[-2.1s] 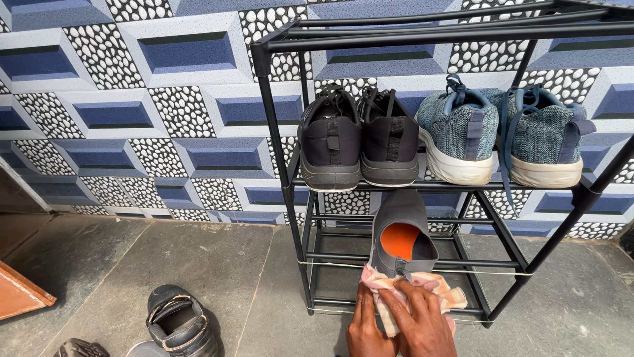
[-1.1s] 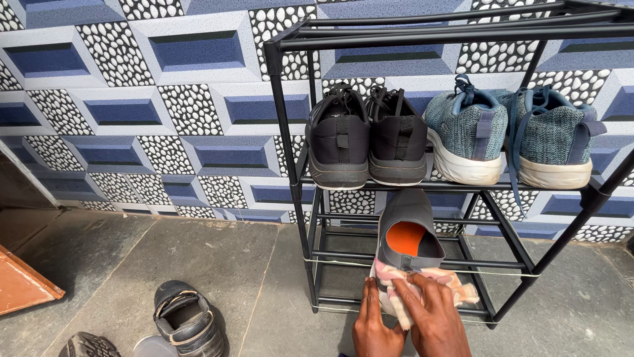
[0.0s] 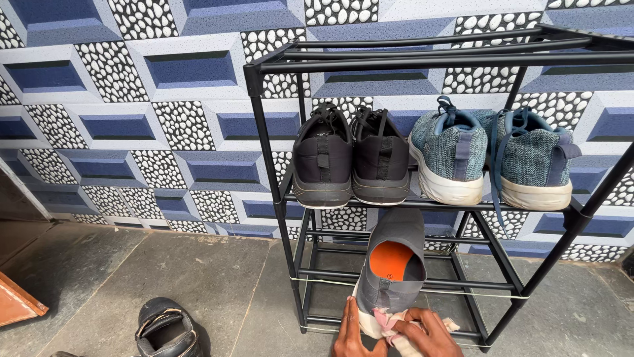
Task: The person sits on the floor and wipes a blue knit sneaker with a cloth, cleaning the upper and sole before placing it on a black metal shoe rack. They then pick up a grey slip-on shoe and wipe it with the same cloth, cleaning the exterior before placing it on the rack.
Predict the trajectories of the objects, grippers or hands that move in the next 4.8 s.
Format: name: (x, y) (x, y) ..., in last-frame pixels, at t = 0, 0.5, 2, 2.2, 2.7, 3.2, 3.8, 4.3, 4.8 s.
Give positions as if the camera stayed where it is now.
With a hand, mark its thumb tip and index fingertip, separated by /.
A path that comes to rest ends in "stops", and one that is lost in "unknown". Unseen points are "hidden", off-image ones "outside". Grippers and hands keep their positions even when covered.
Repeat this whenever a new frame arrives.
grey slip-on shoe with orange insole: (392, 266) (392, 262) (411, 273) (410, 269) (417, 278) (414, 270) (412, 268) (406, 266) (399, 270)
pink and cream cloth: (401, 328) (402, 318) (446, 281) (423, 290) (448, 280) (419, 289) (403, 304) (397, 312) (460, 281)
left hand: (384, 335)/(349, 297) (387, 333)/(342, 296) (385, 329)/(352, 280) (386, 330)/(350, 280) (389, 341)/(352, 282) (384, 336)/(350, 283) (379, 329)/(349, 282) (371, 326)/(350, 282) (362, 324)/(344, 284)
right hand: (399, 338)/(392, 324) (384, 340)/(381, 318) (444, 301)/(446, 268) (414, 316)/(416, 283) (449, 298)/(450, 265) (418, 313)/(412, 288) (393, 338)/(386, 321) (387, 339)/(380, 320) (457, 311)/(447, 275)

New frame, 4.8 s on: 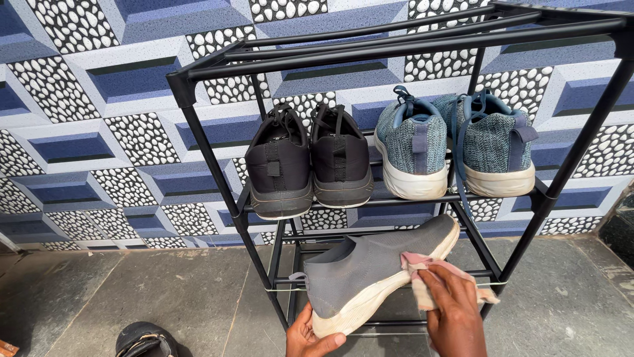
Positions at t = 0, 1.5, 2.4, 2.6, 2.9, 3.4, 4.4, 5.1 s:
grey slip-on shoe with orange insole: (376, 271) (382, 275) (401, 276) (395, 283) (398, 284) (404, 282) (394, 272) (369, 277)
pink and cream cloth: (436, 278) (407, 295) (379, 311) (420, 284) (409, 287) (401, 300) (376, 311) (406, 296)
left hand: (341, 331)/(323, 289) (346, 341)/(324, 291) (359, 351)/(328, 291) (358, 349)/(331, 294) (357, 344)/(334, 296) (374, 351)/(333, 301) (353, 348)/(328, 292) (328, 334)/(311, 293)
right hand: (436, 309)/(423, 273) (403, 314)/(398, 287) (372, 341)/(356, 319) (424, 307)/(414, 272) (404, 320)/(396, 289) (394, 333)/(387, 303) (374, 343)/(360, 315) (409, 326)/(390, 293)

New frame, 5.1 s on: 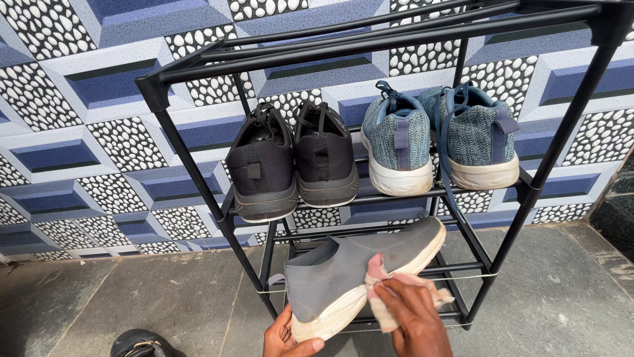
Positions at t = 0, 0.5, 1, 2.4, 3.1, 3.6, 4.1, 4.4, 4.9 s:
grey slip-on shoe with orange insole: (359, 273) (360, 282) (360, 279) (368, 290) (370, 288) (369, 292) (368, 293) (368, 286) (364, 287)
pink and cream cloth: (394, 291) (448, 269) (395, 287) (391, 285) (391, 283) (428, 274) (448, 272) (402, 279) (444, 279)
left hand: (318, 333)/(302, 293) (311, 346)/(294, 296) (313, 346)/(294, 292) (311, 348)/(291, 300) (309, 348)/(291, 301) (312, 346)/(293, 302) (318, 352)/(298, 298) stops
right hand: (399, 320)/(378, 288) (455, 277)/(445, 253) (398, 314)/(377, 285) (398, 315)/(379, 286) (401, 310)/(381, 280) (440, 300)/(422, 267) (454, 280)/(448, 257) (410, 307)/(398, 273) (453, 286)/(444, 256)

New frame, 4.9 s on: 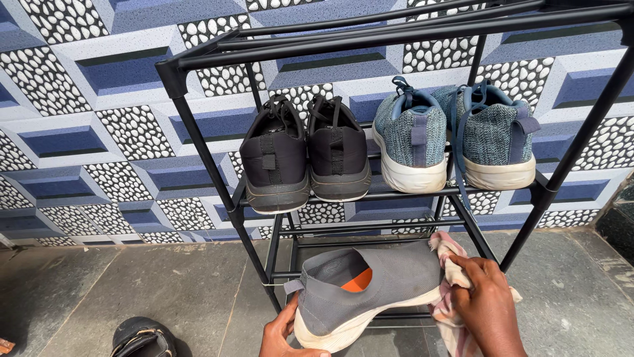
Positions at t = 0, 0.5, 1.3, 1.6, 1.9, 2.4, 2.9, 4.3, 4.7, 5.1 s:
grey slip-on shoe with orange insole: (369, 285) (369, 275) (364, 276) (370, 274) (376, 267) (379, 270) (378, 277) (369, 267) (381, 274) (387, 265)
pink and cream cloth: (452, 280) (413, 283) (431, 272) (419, 277) (375, 311) (386, 296) (418, 273) (399, 294) (407, 289) (368, 313)
left hand: (324, 349)/(300, 289) (322, 340)/(300, 287) (319, 337)/(300, 285) (332, 338)/(307, 283) (340, 340)/(314, 279) (351, 344)/(315, 285) (361, 343)/(322, 284) (348, 328)/(314, 282) (377, 345)/(325, 287) (354, 322)/(323, 287)
right hand: (461, 287)/(453, 256) (411, 303)/(406, 269) (443, 295)/(433, 260) (425, 300)/(416, 266) (375, 332)/(368, 304) (391, 324)/(380, 289) (429, 300)/(417, 259) (402, 318)/(392, 274) (407, 306)/(401, 273) (363, 352)/(351, 337)

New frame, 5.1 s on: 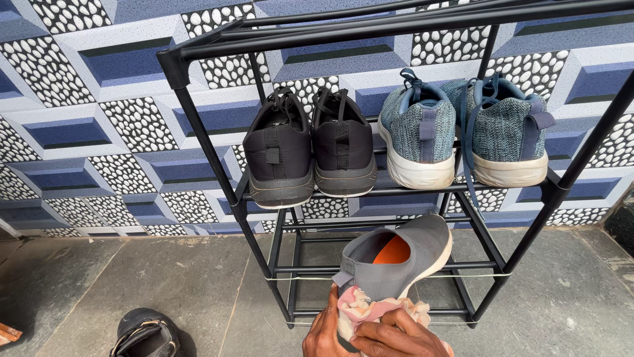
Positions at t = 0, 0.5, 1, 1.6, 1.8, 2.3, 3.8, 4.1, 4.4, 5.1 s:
grey slip-on shoe with orange insole: (394, 264) (394, 261) (372, 265) (371, 272) (360, 262) (389, 249) (391, 268) (398, 283) (391, 270) (370, 263)
pink and cream cloth: (374, 311) (376, 314) (410, 296) (436, 279) (432, 292) (452, 282) (462, 297) (473, 298) (440, 295) (391, 293)
left hand: (360, 320)/(329, 284) (361, 318)/(333, 285) (375, 330)/(314, 271) (348, 319)/(338, 309) (354, 313)/(339, 300) (407, 285)/(397, 249) (418, 294)/(416, 258) (365, 347)/(346, 267) (355, 334)/(334, 275) (355, 328)/(297, 289)
right hand: (369, 351)/(357, 335) (363, 345)/(356, 319) (419, 313)/(406, 276) (437, 290)/(447, 260) (428, 303)/(444, 278) (449, 289)/(449, 269) (466, 288)/(463, 269) (468, 281)/(474, 265) (448, 292)/(447, 255) (398, 311)/(397, 282)

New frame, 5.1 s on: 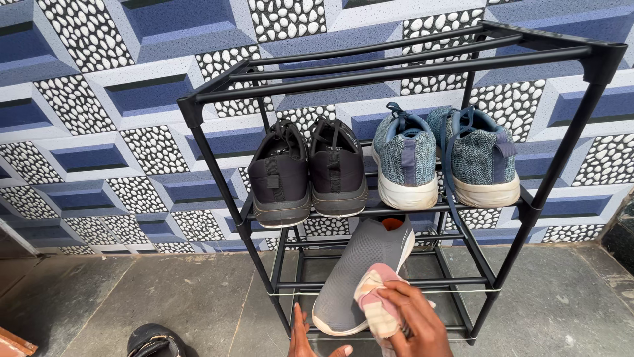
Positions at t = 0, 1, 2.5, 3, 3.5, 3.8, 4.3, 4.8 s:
pink and cream cloth: (378, 301) (363, 239) (326, 318) (366, 284) (391, 272) (346, 328) (368, 239) (325, 322)
left hand: (349, 338)/(294, 301) (356, 337)/(313, 299) (348, 323)/(321, 303) (355, 335)/(320, 299) (357, 334)/(319, 299) (351, 320)/(318, 301) (360, 340)/(320, 302) (345, 322)/(324, 306)
right hand: (385, 319)/(383, 291) (372, 250)/(358, 232) (343, 341)/(317, 314) (371, 299)/(361, 282) (395, 286)/(391, 265) (346, 343)/(341, 327) (385, 253)/(367, 231) (321, 346)/(309, 319)

